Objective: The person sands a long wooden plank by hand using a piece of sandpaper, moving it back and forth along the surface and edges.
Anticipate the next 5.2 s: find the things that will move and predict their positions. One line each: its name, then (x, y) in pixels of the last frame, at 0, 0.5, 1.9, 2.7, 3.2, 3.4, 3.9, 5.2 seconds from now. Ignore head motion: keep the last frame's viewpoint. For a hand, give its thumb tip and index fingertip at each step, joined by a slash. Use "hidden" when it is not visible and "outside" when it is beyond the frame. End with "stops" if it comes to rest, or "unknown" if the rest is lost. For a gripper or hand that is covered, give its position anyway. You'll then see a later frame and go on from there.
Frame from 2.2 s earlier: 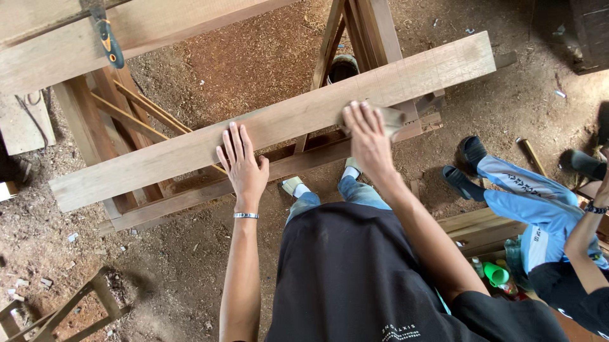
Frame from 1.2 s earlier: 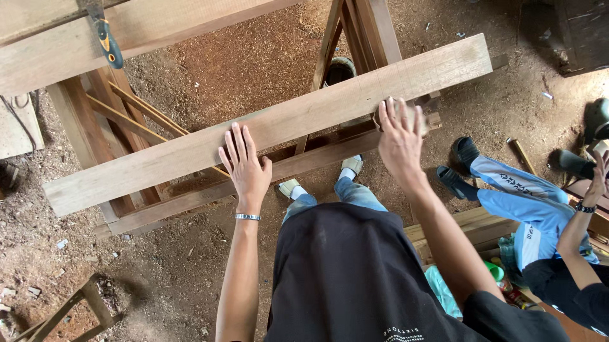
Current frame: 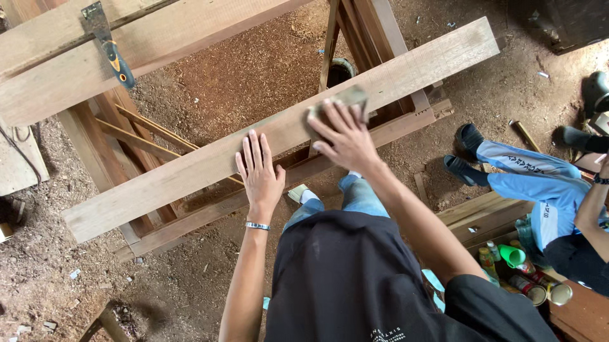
folded piece of sandpaper: (338, 110) (356, 104) (449, 82) (481, 56) (482, 60) (450, 64) (475, 59) (467, 61)
left hand: (277, 167)/(260, 133) (283, 164)/(262, 133) (289, 167)/(255, 141) (277, 168)/(248, 140) (282, 165)/(250, 141) (282, 168)/(254, 141) (276, 167)/(244, 144) (285, 165)/(246, 146)
right hand: (315, 144)/(315, 113) (325, 152)/(326, 114) (419, 120)/(421, 86) (441, 84)/(447, 53) (448, 95)/(451, 66) (412, 98)/(417, 66) (436, 80)/(440, 53) (429, 69)/(439, 45)

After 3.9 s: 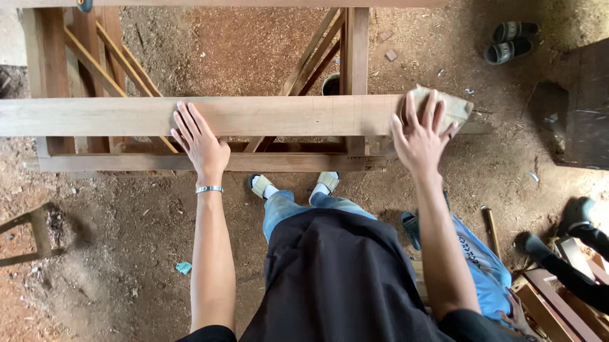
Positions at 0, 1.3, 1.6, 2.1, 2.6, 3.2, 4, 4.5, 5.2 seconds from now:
folded piece of sandpaper: (440, 110) (432, 109) (349, 106) (353, 105) (302, 113) (303, 114) (303, 118) (239, 100) (204, 105)
left hand: (218, 140)/(185, 104) (228, 142)/(189, 107) (227, 145)/(190, 109) (227, 144)/(192, 109) (298, 137)/(298, 115) (340, 139)/(332, 112) (330, 152)/(328, 124) (284, 119)/(270, 93) (237, 131)/(223, 102)
right hand: (394, 117)/(412, 91) (391, 102)/(414, 83) (306, 124)/(325, 95) (310, 121)/(329, 92) (290, 158)/(282, 119) (358, 100)/(363, 84) (346, 96)/(349, 82) (352, 92)/(354, 81) (259, 102)/(263, 81)

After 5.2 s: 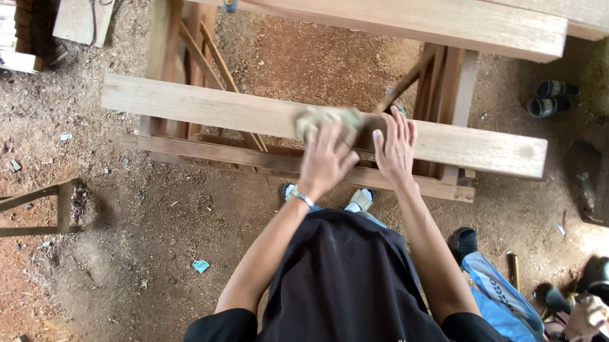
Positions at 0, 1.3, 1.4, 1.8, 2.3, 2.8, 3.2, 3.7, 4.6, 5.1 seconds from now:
folded piece of sandpaper: (328, 123) (268, 106) (295, 113) (235, 109) (238, 125) (223, 122) (177, 117) (197, 130) (157, 112) (170, 122)
left hand: (355, 154)/(346, 124) (295, 122)/(275, 100) (328, 128)/(310, 102) (266, 120)/(242, 94) (261, 153)/(261, 128) (246, 150)/(243, 123) (200, 136)/(200, 116) (222, 156)/(219, 134) (196, 133)/(184, 108) (198, 145)/(197, 122)
right hand: (377, 131)/(386, 113) (386, 135)/(397, 117) (385, 136)/(397, 117) (384, 140)/(397, 118) (388, 132)/(396, 121) (273, 147)/(283, 126) (260, 155)/(273, 127) (263, 158)/(272, 131) (262, 160)/(275, 133) (254, 150)/(265, 125)

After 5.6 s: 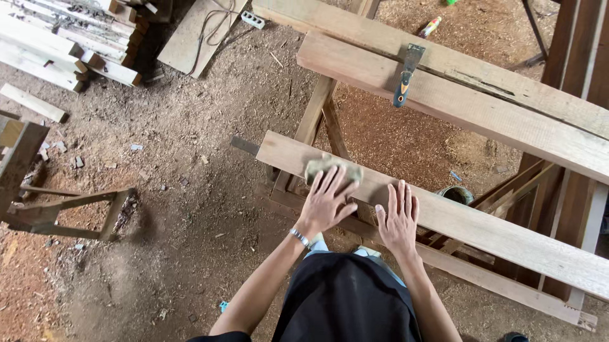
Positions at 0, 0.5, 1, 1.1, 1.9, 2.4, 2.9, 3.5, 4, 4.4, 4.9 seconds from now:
folded piece of sandpaper: (333, 175) (288, 145) (287, 155) (277, 147) (280, 147) (273, 148) (285, 164) (289, 168) (301, 163) (262, 146) (269, 158)
left hand: (354, 204)/(355, 179) (317, 158)/(306, 137) (308, 169)/(300, 145) (303, 156)/(289, 135) (305, 153)/(297, 133) (294, 157)/(281, 135) (306, 186)/(308, 164) (306, 190)/(311, 170) (324, 187)/(325, 164) (290, 158)/(282, 139) (292, 177)/(293, 156)

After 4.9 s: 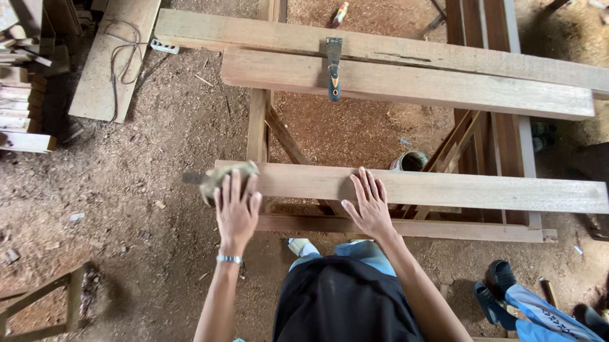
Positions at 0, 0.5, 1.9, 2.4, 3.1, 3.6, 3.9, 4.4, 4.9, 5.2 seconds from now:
folded piece of sandpaper: (228, 181) (294, 185) (396, 174) (366, 160) (383, 160) (367, 168) (375, 164) (352, 171) (437, 175) (436, 187)
left hand: (258, 193)/(252, 172) (321, 203)/(316, 181) (422, 194)/(417, 172) (392, 164)/(381, 144) (409, 167)/(393, 146) (387, 181)/(381, 159) (404, 176)/(390, 154) (378, 186)/(371, 165) (463, 193)/(452, 171) (456, 205)/(450, 183)
right hand: (345, 201)/(356, 174) (363, 201)/(370, 173) (464, 174)/(476, 156) (459, 172)/(472, 154) (458, 175)/(472, 155) (460, 176)/(472, 158) (456, 178)/(469, 159) (452, 180)/(466, 162) (526, 185)/(539, 166) (587, 180)/(603, 170)

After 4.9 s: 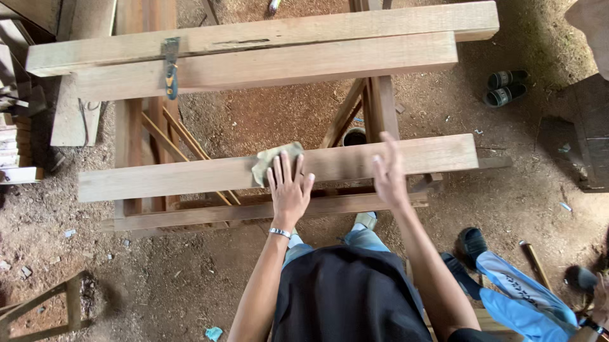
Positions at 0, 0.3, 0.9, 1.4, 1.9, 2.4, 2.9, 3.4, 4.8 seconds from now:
folded piece of sandpaper: (277, 162) (274, 175) (342, 162) (302, 159) (346, 164) (390, 155) (350, 158) (393, 169) (436, 153)
left hand: (311, 176)/(298, 154) (302, 189)/(297, 168) (371, 181)/(366, 159) (338, 162)/(319, 143) (373, 186)/(369, 163) (425, 183)/(415, 155) (387, 172)/(373, 150) (417, 197)/(417, 174) (461, 182)/(459, 157)
right hand: (375, 158)/(385, 133) (464, 138)/(486, 122) (459, 136)/(455, 138) (463, 136)/(453, 139) (469, 135)/(453, 139) (473, 136)/(453, 141) (475, 136)/(452, 139) (483, 139)/(448, 140) (483, 140)/(447, 141)

